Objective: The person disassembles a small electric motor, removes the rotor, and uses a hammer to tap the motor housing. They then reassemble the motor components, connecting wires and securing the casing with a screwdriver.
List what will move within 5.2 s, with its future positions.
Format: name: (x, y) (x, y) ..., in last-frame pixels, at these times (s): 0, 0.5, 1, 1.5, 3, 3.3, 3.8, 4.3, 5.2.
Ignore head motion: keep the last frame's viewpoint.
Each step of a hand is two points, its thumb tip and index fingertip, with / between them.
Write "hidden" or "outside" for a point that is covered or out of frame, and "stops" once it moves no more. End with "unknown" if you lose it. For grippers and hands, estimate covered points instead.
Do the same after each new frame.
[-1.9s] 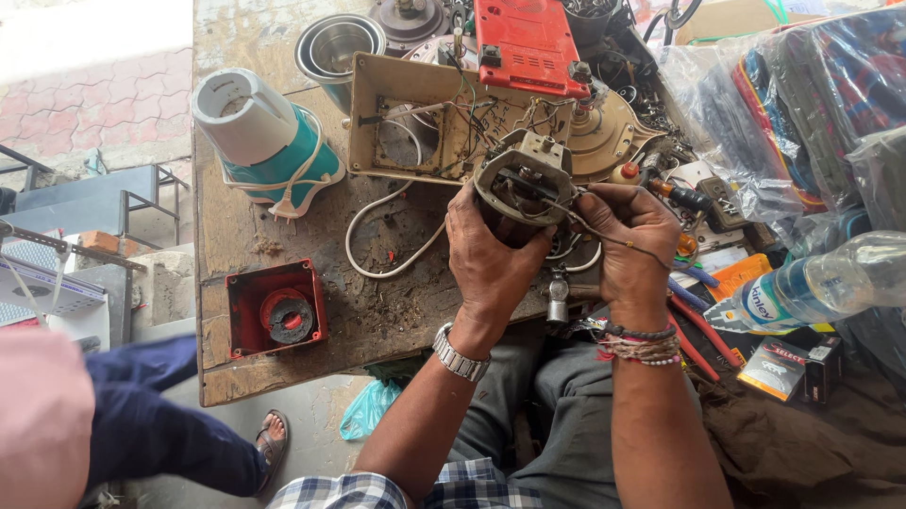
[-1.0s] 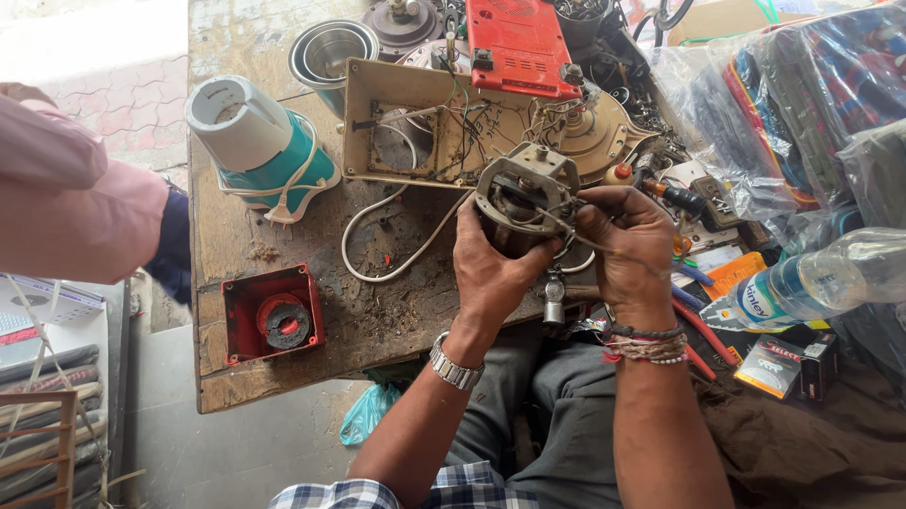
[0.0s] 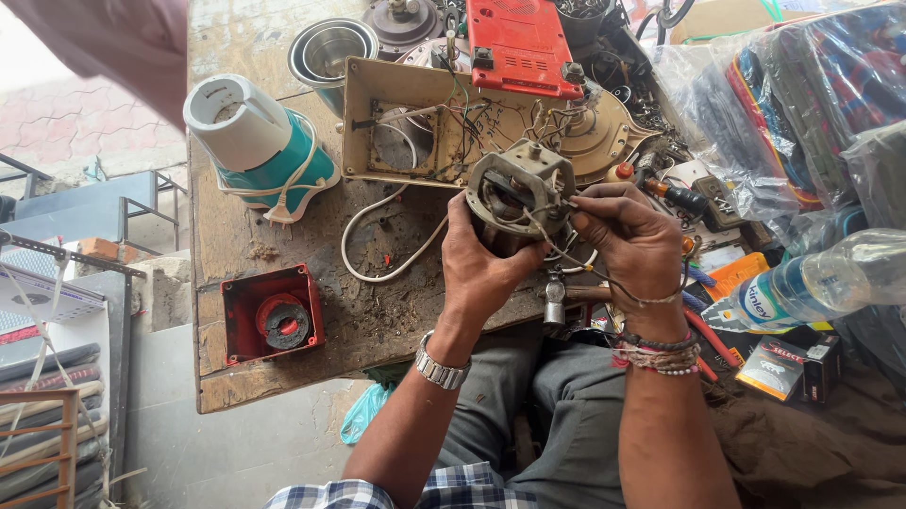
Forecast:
small electric motor body with rotor: (517, 198) (513, 197) (507, 199) (512, 202) (513, 208) (500, 209) (481, 211) (459, 175) (488, 148)
left hand: (547, 243)/(489, 188) (546, 240)/(493, 196) (536, 240)/(492, 202) (538, 243)/(479, 188) (534, 253)/(486, 203) (531, 250)/(485, 212) (506, 244)/(471, 218) (463, 193)/(467, 177) (497, 190)/(488, 152)
right hand: (573, 221)/(576, 202) (568, 208)/(566, 189) (548, 217)/(550, 189) (568, 218)/(574, 206) (563, 221)/(568, 204) (549, 225)/(551, 202) (522, 230)/(509, 194) (497, 261)/(539, 205) (519, 237)/(537, 195)

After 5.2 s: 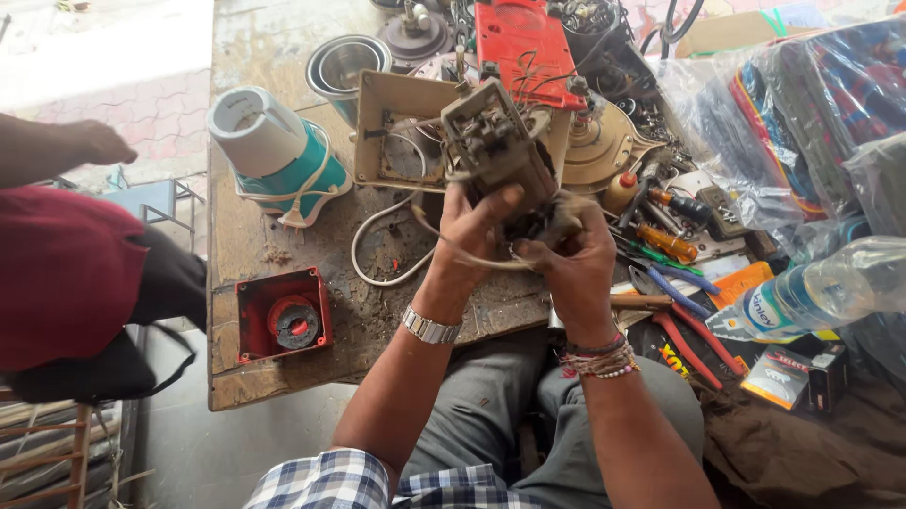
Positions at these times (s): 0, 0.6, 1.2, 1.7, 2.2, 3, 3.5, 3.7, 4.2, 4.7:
small electric motor body with rotor: (498, 156) (536, 153) (498, 264) (475, 277) (474, 277) (477, 278) (479, 279) (481, 281) (499, 274) (502, 271)
round metal motor end bracket with legs: (534, 235) (534, 235) (534, 235) (534, 235) (534, 235) (550, 234) (612, 254) stops
left hand: (507, 196)/(498, 160) (555, 232)/(461, 86) (460, 244)/(500, 238) (437, 263)/(477, 259) (440, 263)/(478, 261) (440, 264)/(485, 268) (441, 266)/(485, 270) (446, 264)/(491, 266) (463, 257)/(509, 268) (466, 254)/(509, 263)
right hand: (527, 241)/(545, 202) (587, 232)/(584, 188) (493, 294)/(507, 223) (516, 272)/(538, 222) (488, 297)/(472, 228) (576, 246)/(583, 227) (631, 247)/(635, 221) (663, 242)/(683, 216) (706, 229)/(717, 219) (672, 223)/(687, 204)

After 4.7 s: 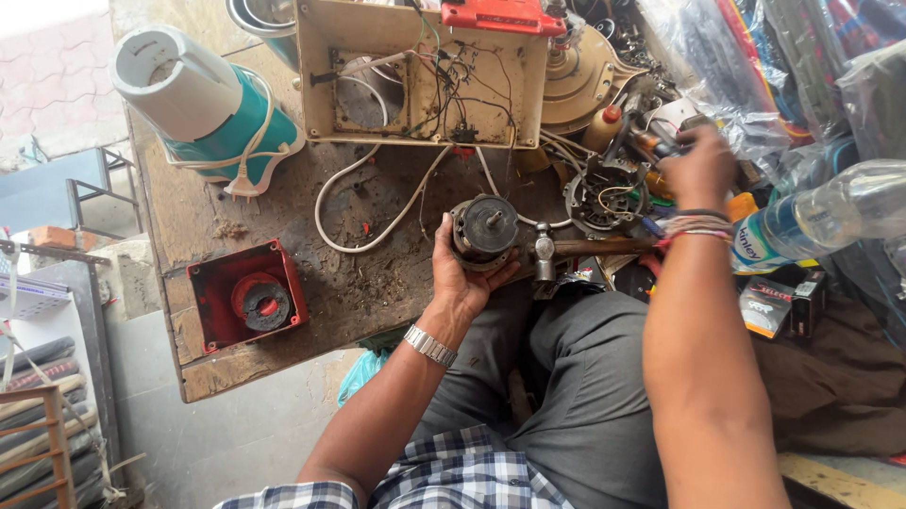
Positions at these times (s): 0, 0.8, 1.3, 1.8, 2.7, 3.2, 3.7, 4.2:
small electric motor body with rotor: (484, 232) (478, 232) (479, 232) (476, 227) (466, 216) (468, 213) (470, 213) (475, 211)
screwdriver with black and orange handle: (660, 147) (589, 211) (588, 207) (549, 208) (578, 226) (593, 213) (581, 216) (594, 213)
right hand: (661, 162)/(677, 139) (649, 165)/(608, 167) (643, 149)/(608, 156) (520, 216)/(551, 174) (583, 211)/(617, 176) (611, 198)/(637, 167) (607, 209)/(613, 179) (625, 194)/(647, 165)

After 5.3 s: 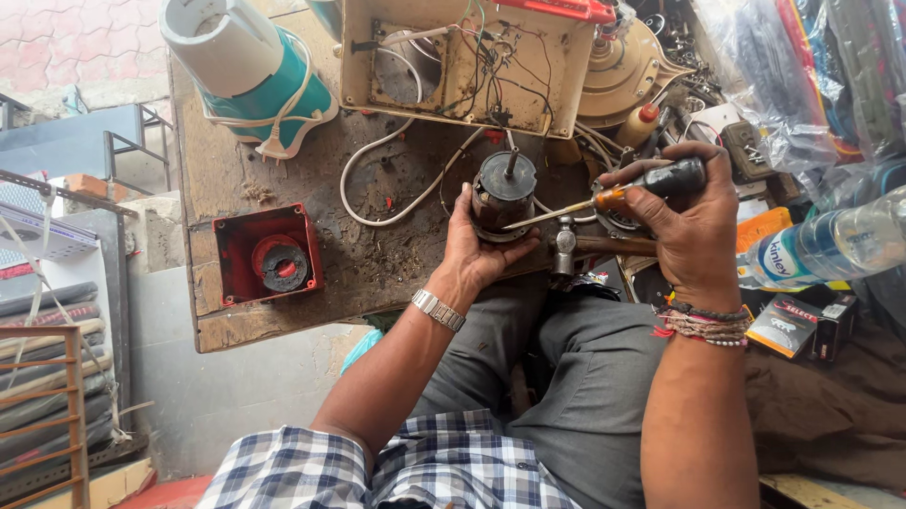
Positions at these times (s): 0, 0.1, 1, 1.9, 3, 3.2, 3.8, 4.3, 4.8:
round metal motor end bracket with legs: (620, 212) (620, 212) (620, 212) (620, 212) (620, 212) (620, 212) (673, 193) (842, 108) (542, 108)
screwdriver with black and orange handle: (623, 192) (621, 191) (640, 186) (570, 154) (823, 113) (703, 176) stops
right hand: (627, 190)/(664, 156) (626, 191)/(664, 156) (654, 179)/(711, 150) (600, 72)/(588, 110) (840, 95)/(872, 109) (743, 167)/(787, 150) (683, 193)/(706, 185) (826, 123)/(871, 117) (541, 158)/(555, 148)

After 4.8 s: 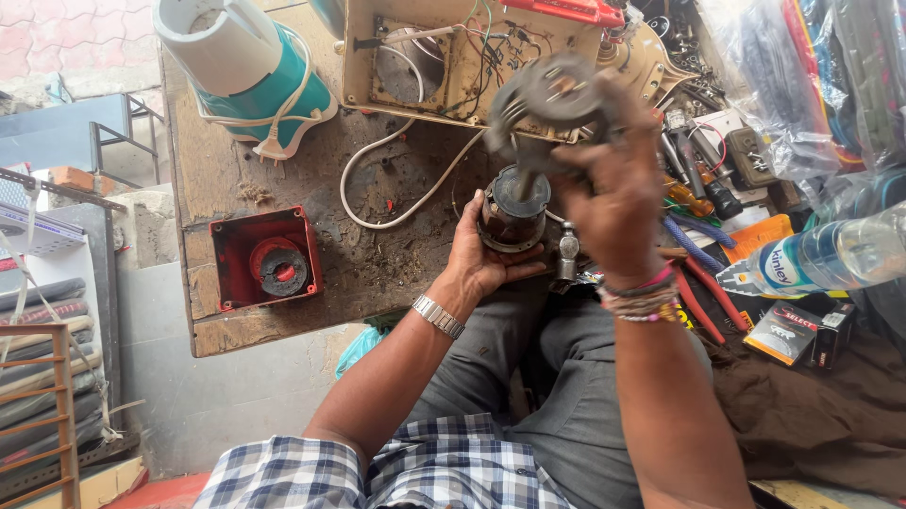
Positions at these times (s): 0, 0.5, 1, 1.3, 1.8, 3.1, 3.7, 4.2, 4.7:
small electric motor body with rotor: (514, 211) (507, 221) (513, 227) (512, 230) (510, 227) (509, 230) (506, 228) stops
round metal motor end bracket with legs: (555, 116) (505, 172) (511, 189) (527, 192) (526, 191) (501, 201) (499, 197) (518, 205) (510, 202)
right hand: (546, 160)/(560, 150) (518, 218)/(527, 205) (508, 219)/(558, 166) (508, 208)/(561, 126) (502, 203)/(558, 132) (514, 214)/(550, 152) (499, 213)/(549, 160) (511, 235)/(546, 160) (504, 234)/(537, 162)

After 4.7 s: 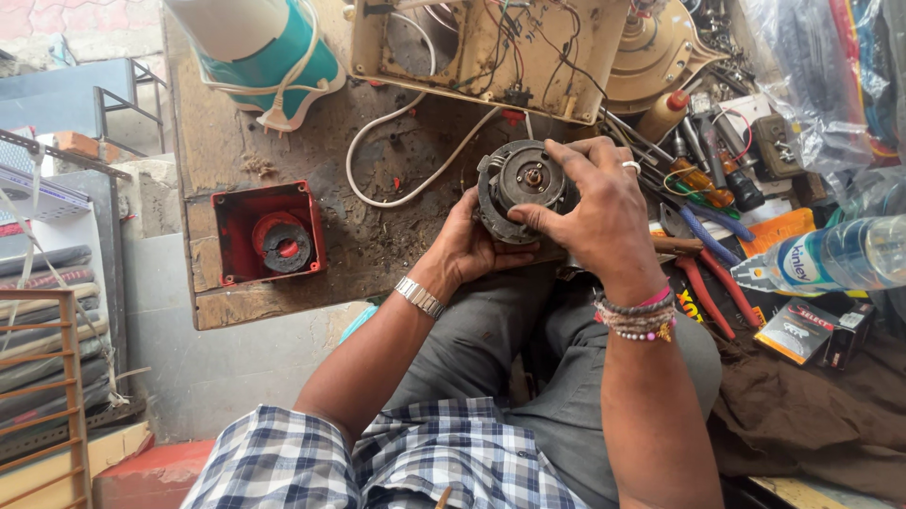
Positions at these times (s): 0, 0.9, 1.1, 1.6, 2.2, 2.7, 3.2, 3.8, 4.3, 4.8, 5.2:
small electric motor body with rotor: (510, 212) (519, 211) (522, 207) (541, 190) (533, 194) (526, 194) (521, 188) (526, 194) (528, 187) stops
round metal motor end bracket with legs: (524, 184) (535, 180) (538, 170) (548, 161) (532, 164) (524, 162) (518, 155) (526, 165) (529, 166) stops
ball-peen hammer with wooden handle: (665, 245) (665, 245) (665, 245) (665, 245) (665, 245) (665, 245) (665, 245) (665, 245) (609, 239) (640, 223) (690, 157)
left hand: (481, 183)/(525, 203) (487, 181)/(515, 192) (475, 185)/(460, 189) (545, 215)/(528, 109) (549, 205)/(516, 120) (542, 207)/(508, 119) (542, 190)/(499, 116) (539, 214)/(509, 119) stops
right hand: (512, 219)/(550, 146) (532, 211)/(560, 133) (530, 197)/(569, 127) (530, 194)/(571, 131) (511, 234)/(558, 179) (492, 237)/(552, 185) (491, 234)/(558, 189) (493, 237)/(550, 191) (613, 237)/(620, 214) (645, 231)/(650, 210) (665, 167)/(702, 135)

